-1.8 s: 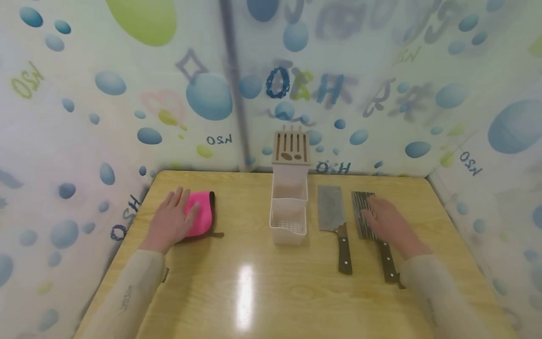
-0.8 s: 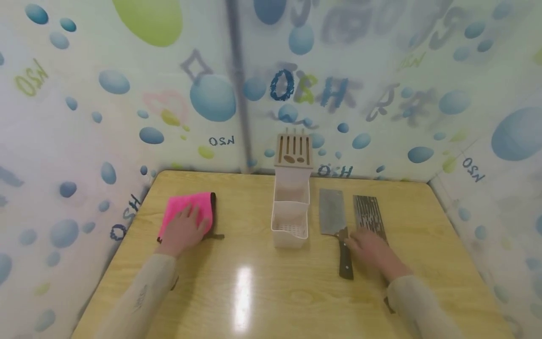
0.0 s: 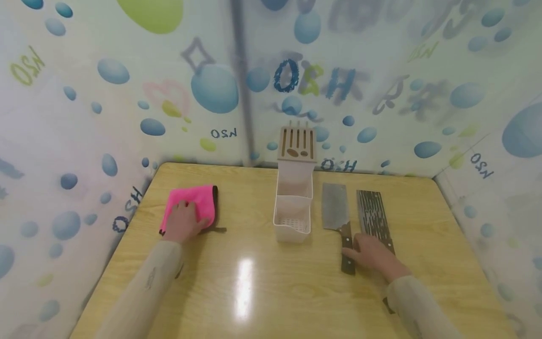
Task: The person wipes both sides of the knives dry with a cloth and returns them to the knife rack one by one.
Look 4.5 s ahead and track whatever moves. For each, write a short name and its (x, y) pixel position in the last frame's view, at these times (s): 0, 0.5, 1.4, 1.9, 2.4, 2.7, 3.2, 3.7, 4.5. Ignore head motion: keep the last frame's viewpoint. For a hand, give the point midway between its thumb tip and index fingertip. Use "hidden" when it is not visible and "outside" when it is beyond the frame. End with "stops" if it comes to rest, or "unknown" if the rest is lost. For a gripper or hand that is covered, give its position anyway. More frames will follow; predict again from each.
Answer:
pink cloth with black trim: (190, 206) (190, 207) (191, 208) (191, 208) (191, 208) (192, 208) (195, 207) (202, 211) (220, 194)
plain steel cleaver with dark handle: (338, 218) (338, 218) (337, 217) (339, 214) (340, 210) (342, 205) (345, 190) (345, 183) (344, 167)
left hand: (196, 216) (197, 217) (198, 218) (195, 217) (194, 216) (193, 216) (195, 220) (199, 222) (212, 203)
right hand: (344, 251) (343, 252) (345, 252) (344, 247) (347, 234) (349, 235) (352, 221) (355, 214) (347, 204)

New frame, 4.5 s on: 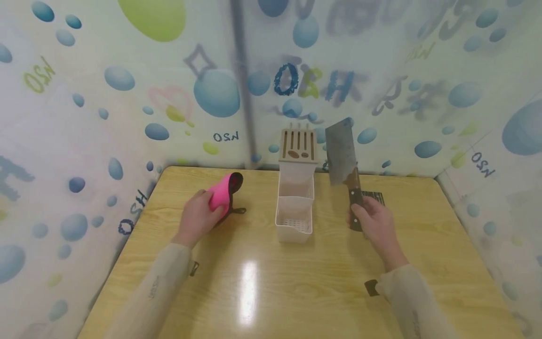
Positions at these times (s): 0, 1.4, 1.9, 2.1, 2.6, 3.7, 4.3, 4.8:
pink cloth with black trim: (222, 195) (266, 157) (279, 155) (284, 156) stops
plain steel cleaver with dark handle: (345, 168) (326, 163) (317, 166) (313, 167) (312, 169) (316, 162) (318, 159) (312, 162)
left hand: (215, 205) (258, 163) (273, 160) (278, 161) (290, 162) (298, 167) stops
right hand: (348, 204) (334, 200) (324, 206) (320, 206) (316, 205) (319, 200) stops

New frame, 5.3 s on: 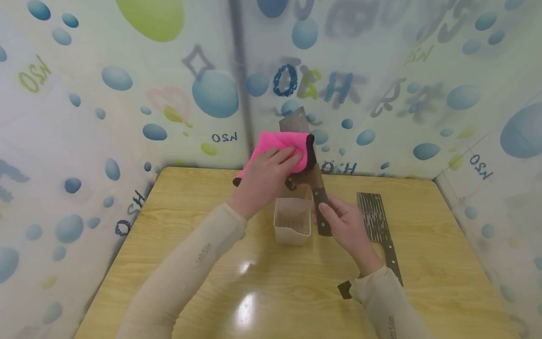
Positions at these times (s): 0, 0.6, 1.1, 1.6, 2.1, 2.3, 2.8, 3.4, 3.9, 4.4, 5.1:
pink cloth with black trim: (279, 154) (276, 150) (273, 139) (271, 140) (268, 133) (266, 131) (264, 132) (258, 129) (267, 141) (274, 152) (272, 148)
left hand: (292, 162) (289, 155) (286, 142) (284, 145) (281, 137) (278, 133) (274, 135) (268, 131) (277, 143) (285, 156) (284, 153)

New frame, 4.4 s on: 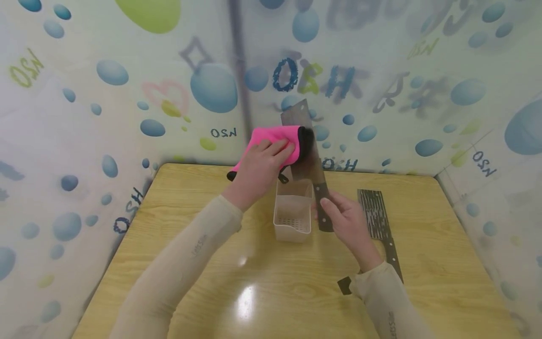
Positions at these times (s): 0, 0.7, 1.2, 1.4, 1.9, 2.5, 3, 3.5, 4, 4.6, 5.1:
pink cloth with black trim: (274, 149) (272, 145) (279, 155) (282, 157) (277, 152) (276, 150) (283, 157) (281, 156) (272, 146) (266, 133) (265, 135)
left hand: (285, 153) (284, 150) (292, 164) (293, 165) (290, 160) (288, 155) (295, 167) (293, 165) (285, 151) (276, 137) (276, 138)

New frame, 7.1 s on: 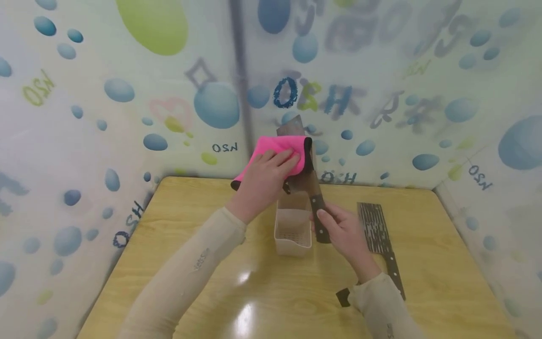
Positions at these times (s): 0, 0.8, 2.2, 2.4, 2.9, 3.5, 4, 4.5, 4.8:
pink cloth with black trim: (276, 158) (284, 165) (294, 173) stops
plain steel cleaver with dark handle: (306, 174) (311, 167) (319, 162) (318, 162) (317, 162) (317, 160) stops
left hand: (288, 167) (298, 174) (307, 181) (307, 179) (308, 182) stops
right hand: (311, 210) (316, 206) (317, 200) stops

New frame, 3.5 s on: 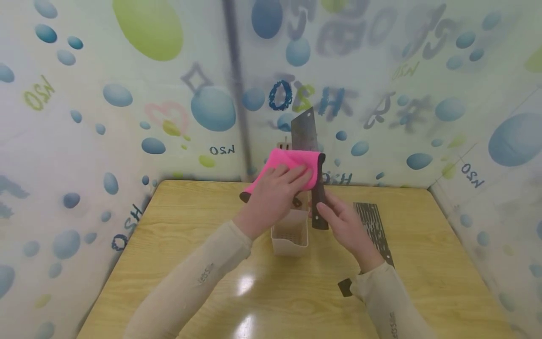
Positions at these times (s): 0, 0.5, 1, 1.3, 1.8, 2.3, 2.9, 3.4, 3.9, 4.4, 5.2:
pink cloth with black trim: (289, 171) (291, 174) (289, 172) (290, 171) (292, 177) (288, 171) (277, 163) (267, 150) (271, 155) (275, 165) (276, 174)
plain steel cleaver with dark handle: (311, 160) (313, 158) (312, 158) (313, 157) (317, 156) (313, 159) (304, 172) (298, 179) (300, 174) (308, 173) (302, 168)
left hand: (301, 182) (302, 187) (302, 184) (303, 184) (304, 190) (301, 182) (291, 170) (278, 152) (284, 160) (287, 172) (290, 181)
right hand: (311, 195) (311, 195) (311, 196) (312, 197) (315, 195) (312, 201) (307, 210) (306, 217) (306, 213) (310, 203) (316, 205)

